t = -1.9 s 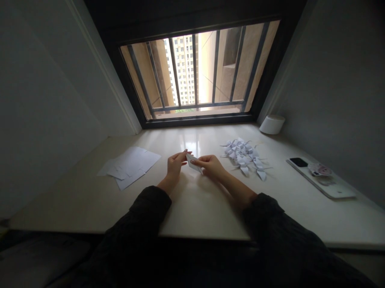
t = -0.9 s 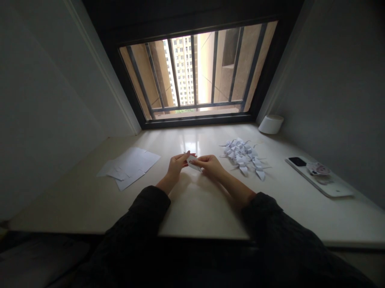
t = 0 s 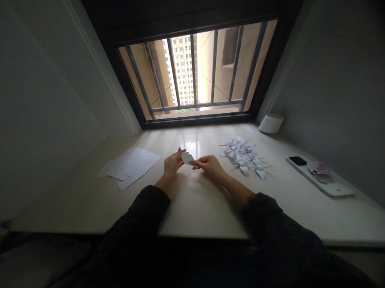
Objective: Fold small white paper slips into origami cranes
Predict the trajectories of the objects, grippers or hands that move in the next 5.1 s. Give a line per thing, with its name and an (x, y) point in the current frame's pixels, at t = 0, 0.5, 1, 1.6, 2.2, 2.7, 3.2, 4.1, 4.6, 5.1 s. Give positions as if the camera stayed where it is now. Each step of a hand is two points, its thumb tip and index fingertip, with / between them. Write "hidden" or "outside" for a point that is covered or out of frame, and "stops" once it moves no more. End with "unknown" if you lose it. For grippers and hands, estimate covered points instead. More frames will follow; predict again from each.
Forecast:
partly folded white origami paper: (188, 158) (187, 158) (188, 160) (197, 151) (201, 155) (201, 157) (202, 158) (201, 159) (199, 163) (193, 156)
left hand: (182, 148)/(185, 150) (182, 147)/(184, 149) (185, 149)/(187, 150) (197, 158)/(197, 157) (200, 163)/(200, 164) (201, 166)/(201, 167) (200, 165)/(201, 167) (201, 166)/(200, 168) (198, 159)/(198, 163) (191, 154)/(191, 155)
right hand: (191, 162)/(193, 167) (192, 165)/(192, 166) (190, 168)/(192, 169) (199, 152)/(197, 154) (198, 157)/(196, 159) (197, 158)/(198, 161) (199, 155)/(200, 159) (203, 150)/(203, 154) (199, 152)/(200, 154) (195, 160)/(193, 155)

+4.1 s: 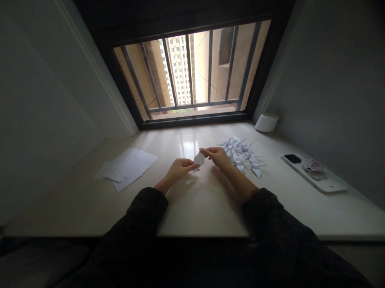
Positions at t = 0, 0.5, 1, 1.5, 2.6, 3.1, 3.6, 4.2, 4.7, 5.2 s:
partly folded white origami paper: (199, 159) (197, 163) (191, 156) (193, 149) (197, 150) (198, 149) (201, 147) (196, 149) stops
left hand: (199, 166)/(198, 168) (195, 159)/(196, 163) (189, 154)/(189, 155) (190, 154)/(191, 157) (193, 158)/(193, 152) (193, 157)/(192, 153) (184, 151)/(182, 148) (188, 154)/(188, 152) stops
right hand: (201, 150)/(201, 154) (197, 152)/(197, 154) (193, 160)/(191, 155) (194, 158)/(193, 150) (196, 156)/(195, 152) (197, 154)/(197, 152) (200, 149)/(201, 147) (196, 155)/(194, 149) stops

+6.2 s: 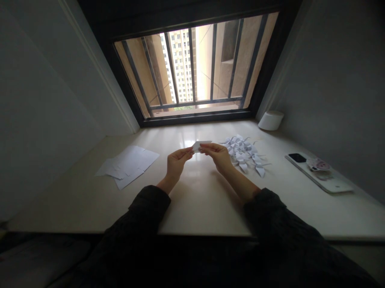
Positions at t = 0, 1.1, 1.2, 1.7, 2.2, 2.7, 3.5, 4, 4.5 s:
partly folded white origami paper: (199, 146) (194, 149) (194, 149) (197, 148) (198, 149) (199, 148) (197, 157) (191, 149) (193, 151)
left hand: (193, 153)/(192, 147) (194, 153)/(191, 146) (195, 153)/(191, 147) (195, 153)/(192, 145) (195, 154)/(192, 144) (193, 153)/(192, 145) (196, 155)/(196, 155) (191, 152)/(184, 144) (194, 155)/(193, 147)
right hand: (201, 150)/(201, 145) (197, 152)/(199, 148) (198, 152)/(199, 147) (200, 149)/(201, 145) (198, 152)/(201, 148) (201, 149)/(208, 151) (198, 156)/(196, 148) (198, 153)/(200, 151) (197, 155)/(195, 149)

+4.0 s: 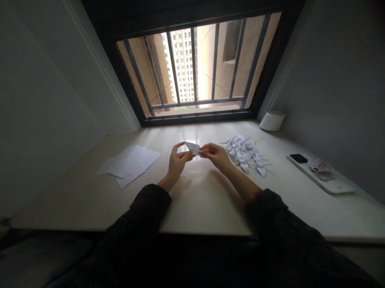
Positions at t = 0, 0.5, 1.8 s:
left hand: (193, 151)/(186, 143) (195, 155)/(195, 146) (197, 153)/(197, 149)

